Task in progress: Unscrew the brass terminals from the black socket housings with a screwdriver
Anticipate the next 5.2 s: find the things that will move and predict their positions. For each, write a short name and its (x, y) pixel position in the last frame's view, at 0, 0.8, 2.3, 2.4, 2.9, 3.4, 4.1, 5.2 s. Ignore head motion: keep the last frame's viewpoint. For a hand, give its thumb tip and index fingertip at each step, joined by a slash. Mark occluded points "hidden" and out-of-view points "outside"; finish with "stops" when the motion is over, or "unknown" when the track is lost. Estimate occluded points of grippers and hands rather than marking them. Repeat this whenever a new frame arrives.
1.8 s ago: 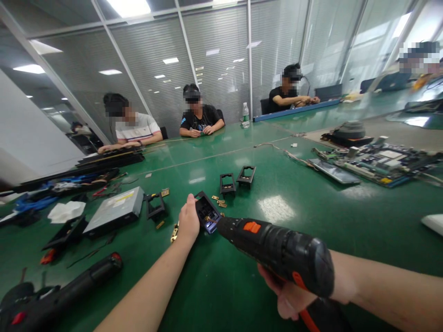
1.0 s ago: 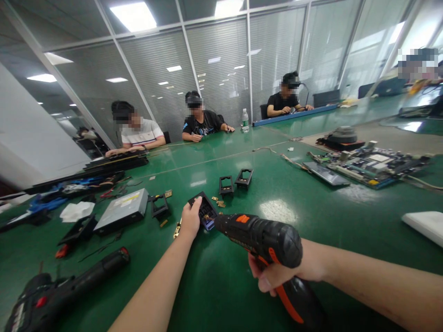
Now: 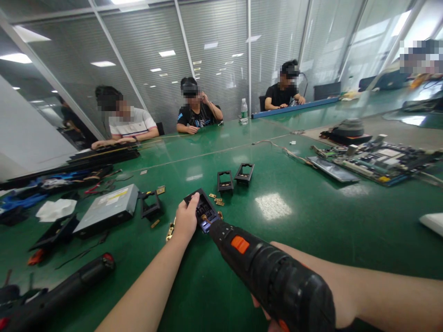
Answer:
black and orange cordless screwdriver: (269, 275) (267, 269) (261, 274) (261, 273) (261, 272) (261, 274) (260, 278) (256, 284)
right hand: outside/(266, 304) outside/(266, 322) outside/(281, 311) outside/(278, 311) outside/(265, 307) outside/(257, 299) outside/(278, 315) outside/(291, 315)

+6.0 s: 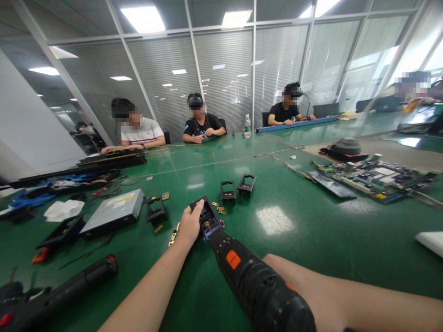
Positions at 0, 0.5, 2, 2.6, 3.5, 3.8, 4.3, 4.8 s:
black and orange cordless screwdriver: (256, 288) (258, 285) (262, 280) stops
right hand: outside/(272, 325) outside/(276, 317) outside/(268, 318) outside/(256, 316) outside/(253, 313) outside/(256, 317) stops

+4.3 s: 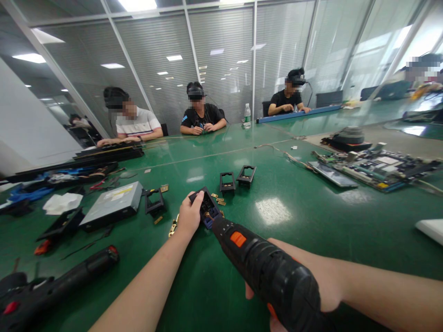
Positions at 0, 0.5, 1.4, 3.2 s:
black and orange cordless screwdriver: (263, 267) (262, 266) hidden (274, 222)

